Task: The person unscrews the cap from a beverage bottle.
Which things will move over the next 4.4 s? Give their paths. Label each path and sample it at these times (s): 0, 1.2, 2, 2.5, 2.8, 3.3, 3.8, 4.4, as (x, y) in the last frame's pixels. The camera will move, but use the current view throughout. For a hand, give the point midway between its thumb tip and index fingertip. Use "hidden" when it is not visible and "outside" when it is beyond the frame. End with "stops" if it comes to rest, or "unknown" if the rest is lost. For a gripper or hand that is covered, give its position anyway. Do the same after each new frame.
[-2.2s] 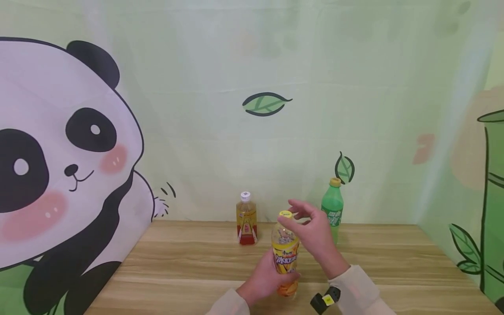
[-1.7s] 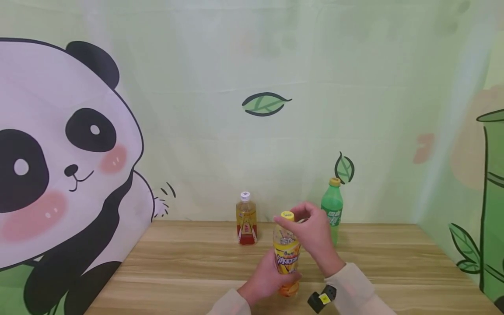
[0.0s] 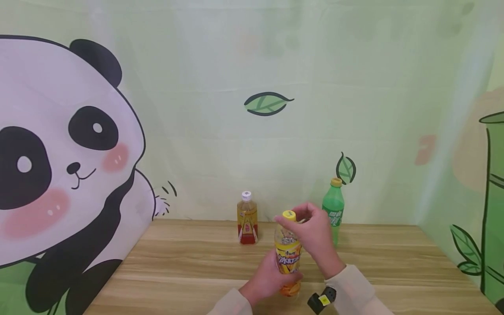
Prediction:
yellow-labeled iced tea bottle: (288, 257) (288, 257) (287, 257) (288, 256) (288, 256) (287, 251) (286, 236) (286, 227)
bright yellow bottle cap: (289, 215) (288, 214) (287, 214) (288, 213) (290, 211) (294, 218) (290, 241) (287, 268)
left hand: (293, 250) (292, 250) (292, 251) (291, 251) (292, 251) (291, 246) (288, 234) (286, 225)
right hand: (278, 210) (279, 207) (279, 210) (279, 207) (282, 206) (285, 213) (281, 236) (280, 260)

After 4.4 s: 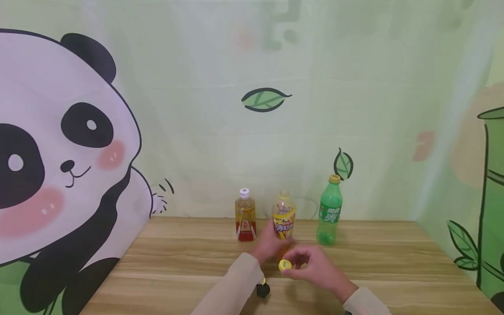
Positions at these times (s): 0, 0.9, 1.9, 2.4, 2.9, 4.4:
bright yellow bottle cap: (285, 265) (287, 280) (285, 282) (286, 283) (286, 283) hidden
left hand: (284, 222) (284, 213) (281, 216) (276, 212) (276, 212) (312, 215)
right hand: (278, 258) (280, 272) (278, 270) (281, 253) (290, 235) (324, 179)

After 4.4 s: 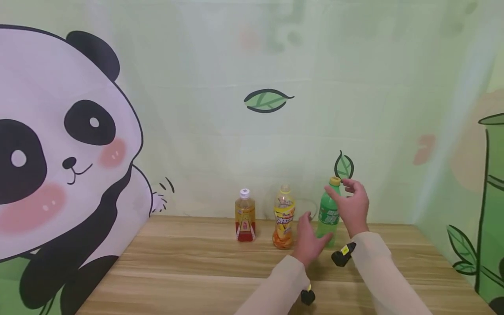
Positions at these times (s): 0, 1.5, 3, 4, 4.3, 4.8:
green Sprite bottle: (329, 213) (328, 216) (300, 246) (290, 255) stops
golden Sprite bottle cap: (335, 181) (333, 182) (304, 201) (292, 210) stops
left hand: (312, 216) (320, 218) (301, 242) (294, 253) stops
right hand: (325, 181) (321, 179) (292, 198) (281, 207) stops

